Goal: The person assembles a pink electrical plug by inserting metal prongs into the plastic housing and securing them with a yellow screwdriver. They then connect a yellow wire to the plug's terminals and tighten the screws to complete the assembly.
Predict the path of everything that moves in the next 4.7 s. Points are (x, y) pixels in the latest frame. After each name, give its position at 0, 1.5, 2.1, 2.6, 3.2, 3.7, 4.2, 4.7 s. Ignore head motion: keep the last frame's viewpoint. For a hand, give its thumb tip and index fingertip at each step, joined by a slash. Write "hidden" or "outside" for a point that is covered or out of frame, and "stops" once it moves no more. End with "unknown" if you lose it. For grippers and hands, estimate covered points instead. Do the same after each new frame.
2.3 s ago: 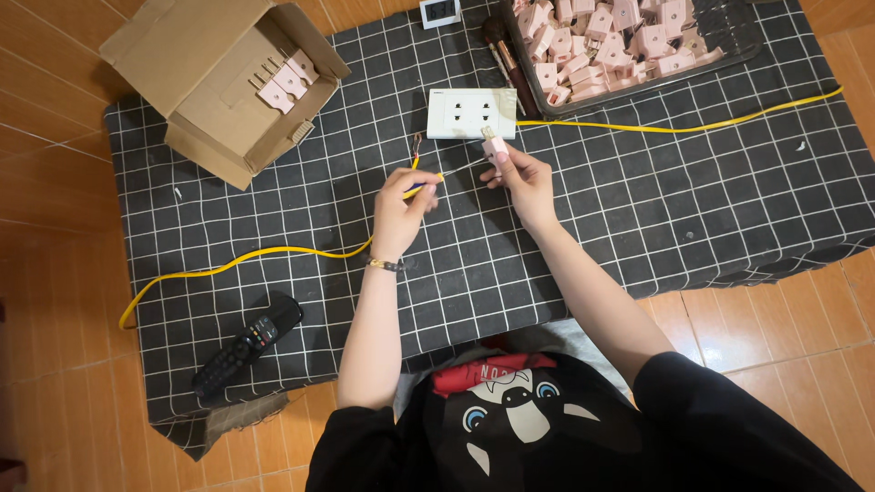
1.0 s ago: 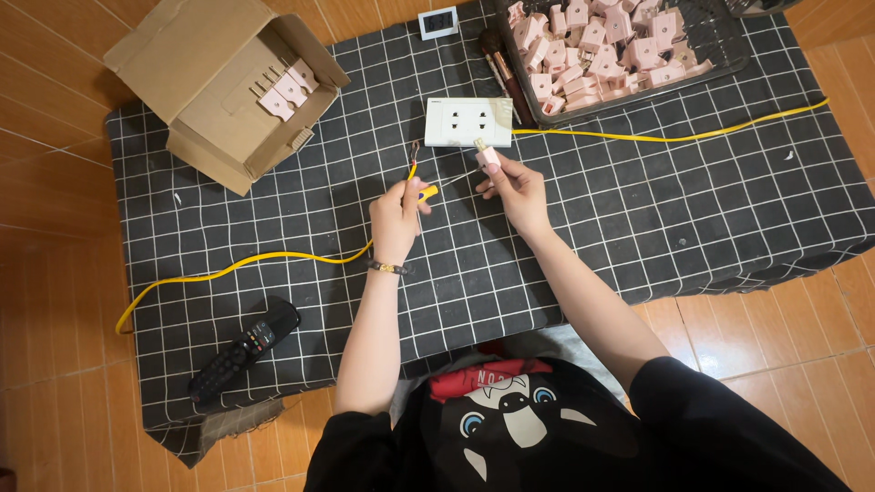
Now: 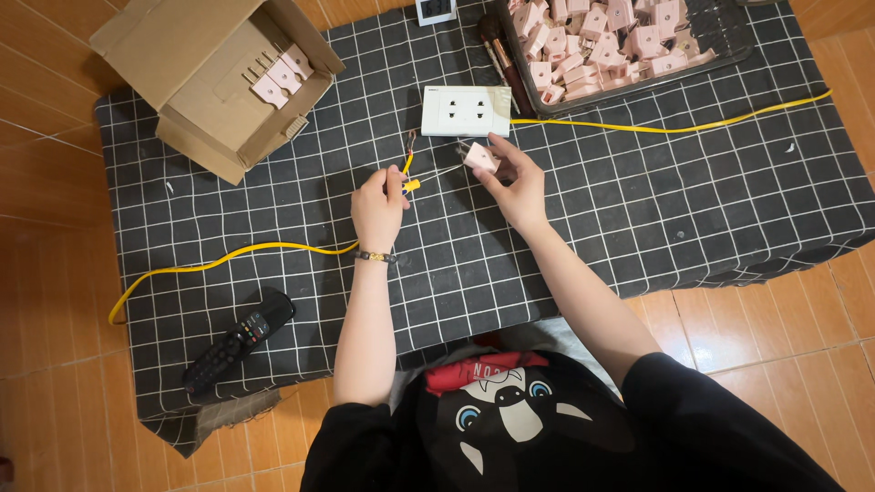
yellow screwdriver: (416, 184) (438, 179) (440, 177) (434, 178) (434, 176) (431, 175) (429, 177) (421, 185)
pink plug housing base: (481, 159) (491, 144) (492, 146) (488, 148) (488, 148) (486, 149) (484, 149) (472, 155)
metal plug prong: (463, 144) (482, 125) (483, 128) (477, 134) (476, 134) (475, 134) (472, 134) (458, 145)
metal plug prong: (459, 152) (474, 129) (476, 132) hidden hidden (471, 138) (467, 138) hidden
left hand: (394, 162)/(407, 177) (441, 179)/(439, 172) (437, 184)/(440, 173) (425, 174)/(429, 170) (428, 175)/(431, 163) (422, 180)/(427, 158) (426, 175)/(427, 161) (402, 163)/(411, 172)
right hand: (470, 166)/(489, 126) (486, 149)/(484, 132) (487, 155)/(493, 136) (485, 159)/(490, 136) (486, 162)/(488, 137) (485, 161)/(488, 136) stops

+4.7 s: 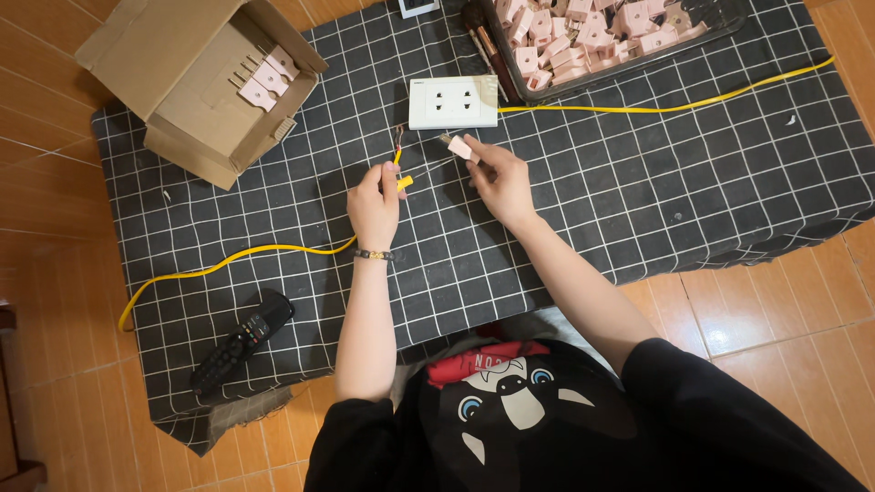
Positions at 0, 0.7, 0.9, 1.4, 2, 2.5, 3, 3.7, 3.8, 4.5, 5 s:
yellow screwdriver: (409, 180) (406, 185) (406, 185) (402, 181) (406, 179) (413, 172) (420, 165) stops
pink plug housing base: (461, 148) (469, 161) (474, 150) (474, 149) (482, 142) (456, 168) (458, 173) (473, 157) (475, 156) (472, 161) (488, 154)
pink plug cover: (458, 150) (468, 162) (474, 151) (475, 150) (482, 144) (454, 171) (453, 175) (453, 193) (458, 199) (468, 209) (475, 220)
metal plug prong: (446, 138) (450, 140) (452, 140) (455, 141) (476, 128) (448, 148) (449, 152) (479, 138) (481, 137) (470, 147) (462, 155)
metal plug prong: hidden hidden hidden (454, 148) (467, 132) (440, 151) (435, 150) stops
left hand: (390, 160)/(401, 168) (388, 159)/(399, 165) (387, 158)/(399, 164) (386, 156)/(397, 160) (412, 176)/(417, 167) (463, 191)/(452, 161) (466, 192)/(444, 157) (463, 206)/(453, 175) (465, 213)/(459, 184) (478, 223)/(470, 198) (475, 206)/(468, 190)
right hand: (469, 158)/(463, 130) (478, 153)/(473, 128) (483, 148)/(475, 131) (476, 151)/(474, 129) (477, 144)/(480, 116) (451, 169)/(443, 155) (459, 160)/(443, 163) (482, 137)/(457, 125) (483, 138)/(458, 122) (469, 145)/(463, 132) (492, 127)/(468, 120)

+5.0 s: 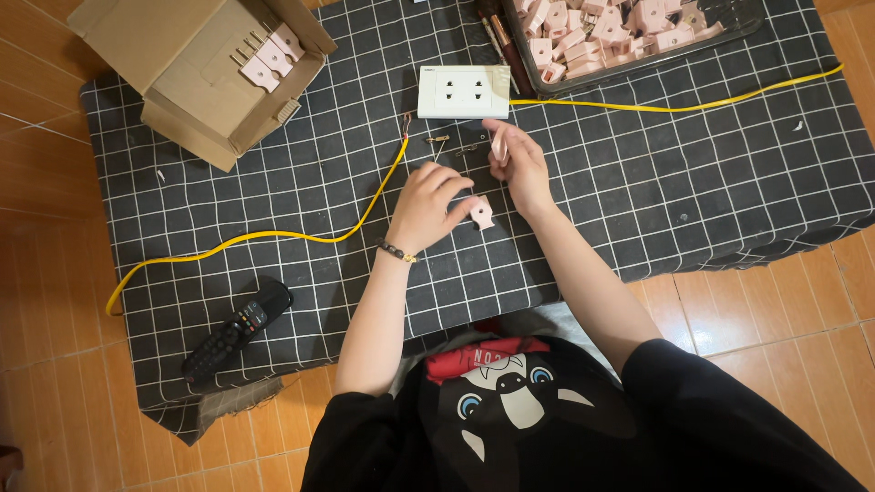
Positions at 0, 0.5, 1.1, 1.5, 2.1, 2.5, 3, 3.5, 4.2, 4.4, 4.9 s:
pink plug housing base: (499, 146) (492, 154) (476, 165) (479, 164) (479, 168) (486, 161) stops
metal plug prong: (473, 146) (473, 146) (458, 156) (463, 158) (460, 165) (459, 169) (459, 166) (460, 169) (456, 165) (457, 166) (460, 171)
left hand: (483, 199)/(476, 183) (468, 189)/(467, 165) (471, 189)/(464, 166) (470, 191)/(462, 171) (465, 185)/(461, 173) (455, 178)/(461, 176) (448, 170)/(455, 165) (452, 171)/(459, 170) (446, 167)/(450, 159) (444, 168)/(451, 160) (447, 172)/(456, 169)
right hand: (505, 119)/(480, 110) (478, 150)/(473, 127) (469, 168)/(458, 145) (468, 161)/(460, 146) (466, 169)/(461, 155) (464, 168)/(463, 150) (462, 162)/(461, 146) (461, 162)/(458, 147) (489, 132)/(462, 125) (479, 141)/(470, 136) (470, 154)/(476, 124)

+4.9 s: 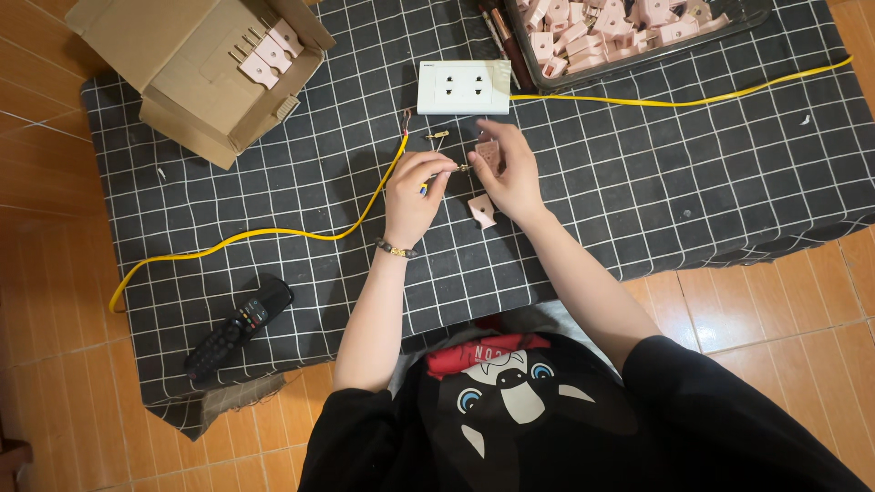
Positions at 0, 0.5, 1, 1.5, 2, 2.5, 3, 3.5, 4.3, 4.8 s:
yellow screwdriver: (424, 186) (424, 186) (424, 186) (426, 180) (425, 171) stops
pink plug housing base: (487, 156) (477, 173) stops
metal plug prong: (461, 167) (460, 167) (457, 172) (478, 145) (492, 133) (488, 134) (486, 136) stops
left hand: (448, 168)/(457, 165) (448, 169)/(458, 167) (453, 170)/(458, 163) (427, 191)/(423, 168) (421, 154)/(416, 157) (436, 169)/(431, 159) (431, 169)/(429, 156) (427, 167)/(425, 154) (422, 170)/(424, 150) (415, 156)/(418, 160)
right hand: (470, 150)/(476, 119) (459, 156)/(464, 186) (458, 176)/(449, 173) (476, 136)/(470, 131) (498, 115)/(491, 109) (493, 119)/(486, 113) (488, 122)/(483, 117) (486, 124)/(482, 119) (481, 130)/(479, 126) (479, 133)/(476, 127)

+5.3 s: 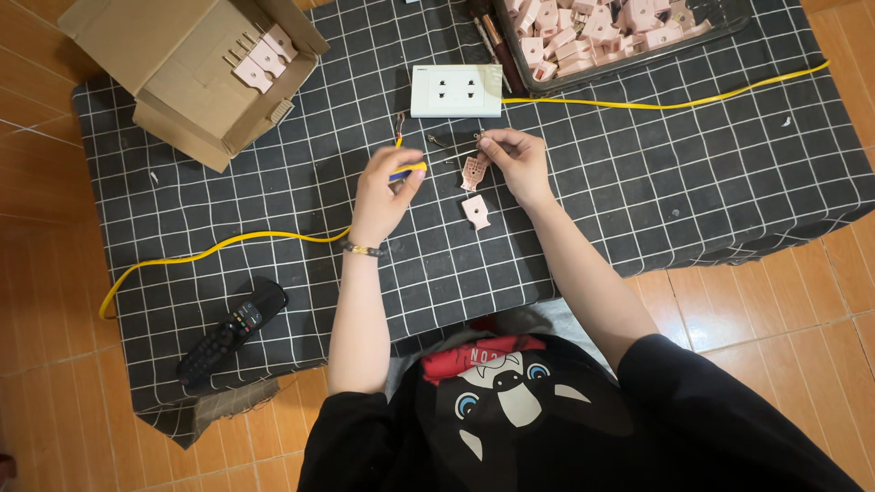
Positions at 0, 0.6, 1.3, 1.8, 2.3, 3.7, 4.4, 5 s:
yellow screwdriver: (421, 167) (422, 173) (422, 171) (421, 167) (431, 185) stops
metal plug prong: (479, 141) (477, 142) (478, 141) (481, 139) (498, 124) (477, 143) (462, 160) (461, 167)
left hand: (421, 167)/(421, 153) (419, 159)/(423, 173) (425, 171)/(425, 158) (424, 164)/(423, 157) (437, 186)/(436, 174) (397, 162)/(395, 146) (433, 169)/(445, 156) (430, 171)/(445, 147)
right hand: (476, 132)/(473, 127) (473, 133)/(471, 129) (476, 131)/(473, 127) (479, 129)/(477, 124) (498, 114)/(496, 110) (471, 134)/(474, 133) (458, 156)/(460, 158) (455, 164)/(457, 165)

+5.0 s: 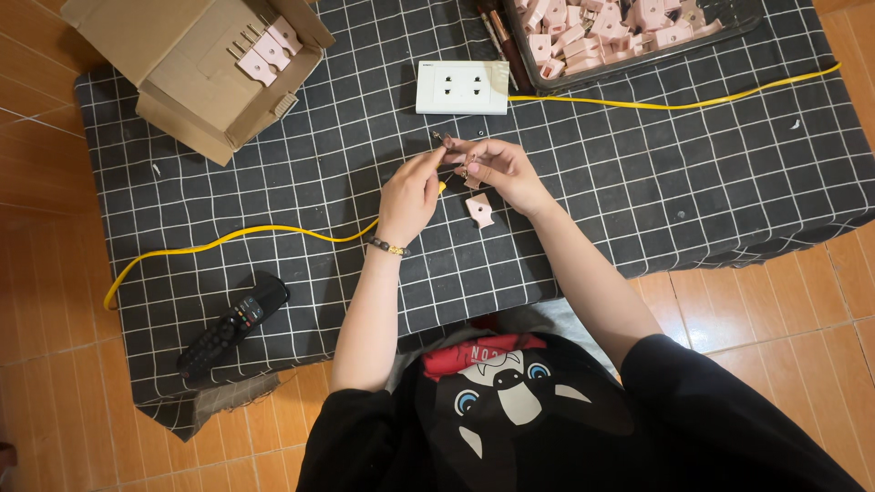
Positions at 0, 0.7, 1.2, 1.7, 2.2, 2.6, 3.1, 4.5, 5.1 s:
metal plug prong: (465, 165) (464, 166) (480, 145) (477, 143) (464, 156) stops
left hand: (434, 169)/(449, 144) (428, 166)/(441, 144) (442, 164)/(445, 149) (449, 167)/(447, 160) (449, 166)/(449, 166) (449, 167)/(449, 167) (449, 168)/(447, 168) (454, 174)/(451, 176) (449, 174)/(449, 177)
right hand: (459, 162)/(461, 163) (458, 167)/(458, 167) (478, 146)/(471, 146) (477, 135)/(473, 131) (465, 147)/(464, 142) (458, 156)/(459, 148) (456, 157)/(457, 147) (462, 146)/(463, 146) (456, 151)/(460, 150)

